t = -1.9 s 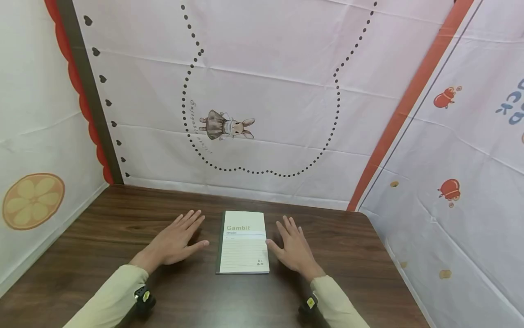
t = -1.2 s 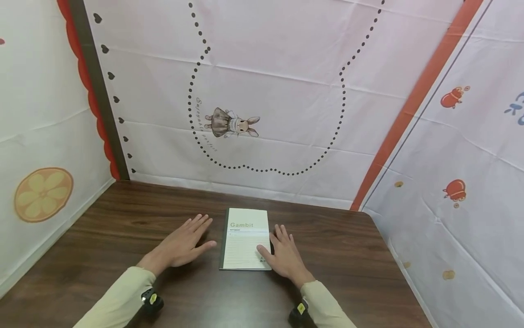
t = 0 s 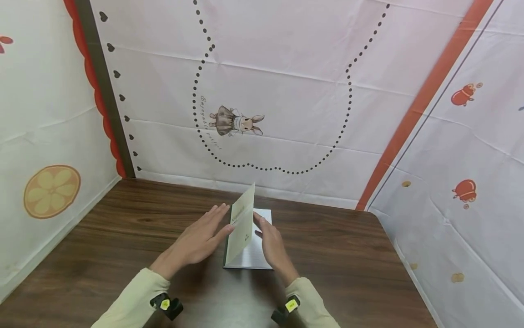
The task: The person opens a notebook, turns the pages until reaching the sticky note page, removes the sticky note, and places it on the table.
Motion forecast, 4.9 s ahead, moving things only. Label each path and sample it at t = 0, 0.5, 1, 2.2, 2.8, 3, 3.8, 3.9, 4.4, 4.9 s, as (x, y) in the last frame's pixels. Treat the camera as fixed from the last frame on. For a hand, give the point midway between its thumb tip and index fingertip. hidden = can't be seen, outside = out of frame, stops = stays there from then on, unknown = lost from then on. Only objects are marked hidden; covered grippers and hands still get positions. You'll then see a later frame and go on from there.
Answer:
pale green notebook with white lined pages: (247, 239) (247, 236) (238, 236) (228, 235) stops
left hand: (227, 217) (235, 230) (212, 232) (198, 236) (194, 243) (194, 243) unknown
right hand: (253, 215) (230, 221) (229, 227) unknown

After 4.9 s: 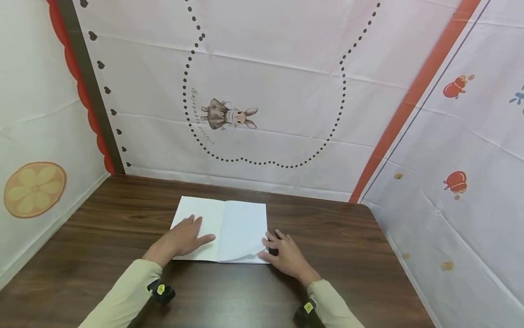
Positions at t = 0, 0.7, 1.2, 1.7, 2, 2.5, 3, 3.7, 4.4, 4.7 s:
left hand: (204, 228) (259, 250) (256, 256) (250, 243) (245, 239) (246, 237) (233, 230) (199, 231) (174, 239) (168, 246)

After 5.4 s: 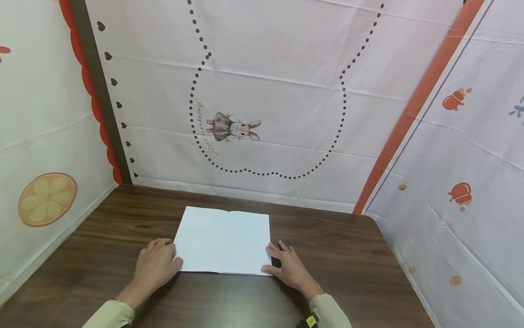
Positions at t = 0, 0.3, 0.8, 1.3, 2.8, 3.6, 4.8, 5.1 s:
left hand: (169, 263) (171, 259) (186, 249) (190, 256) (185, 256) (207, 239) (256, 266) (253, 259)

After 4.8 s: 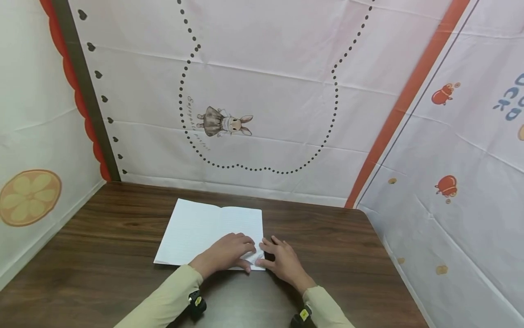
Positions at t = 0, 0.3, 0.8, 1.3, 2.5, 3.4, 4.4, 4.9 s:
left hand: (249, 262) (246, 255) (241, 245) (234, 236) (175, 242) (167, 254) (184, 254) (184, 255)

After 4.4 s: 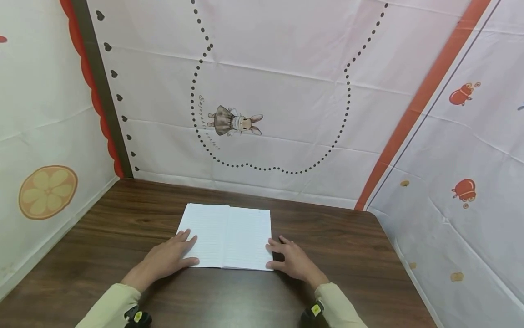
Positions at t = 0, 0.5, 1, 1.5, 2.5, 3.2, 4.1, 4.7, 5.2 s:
left hand: (193, 251) (194, 252) (194, 252) (195, 252) (262, 260) (254, 249) (231, 228) (200, 229) (184, 238)

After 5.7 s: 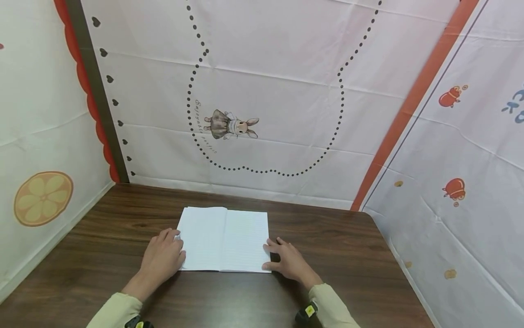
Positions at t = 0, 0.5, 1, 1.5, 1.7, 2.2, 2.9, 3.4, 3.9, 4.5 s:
left hand: (177, 253) (174, 247) (189, 252) (190, 256) (191, 257) (190, 256) (208, 243) (252, 266) (256, 267) (244, 247)

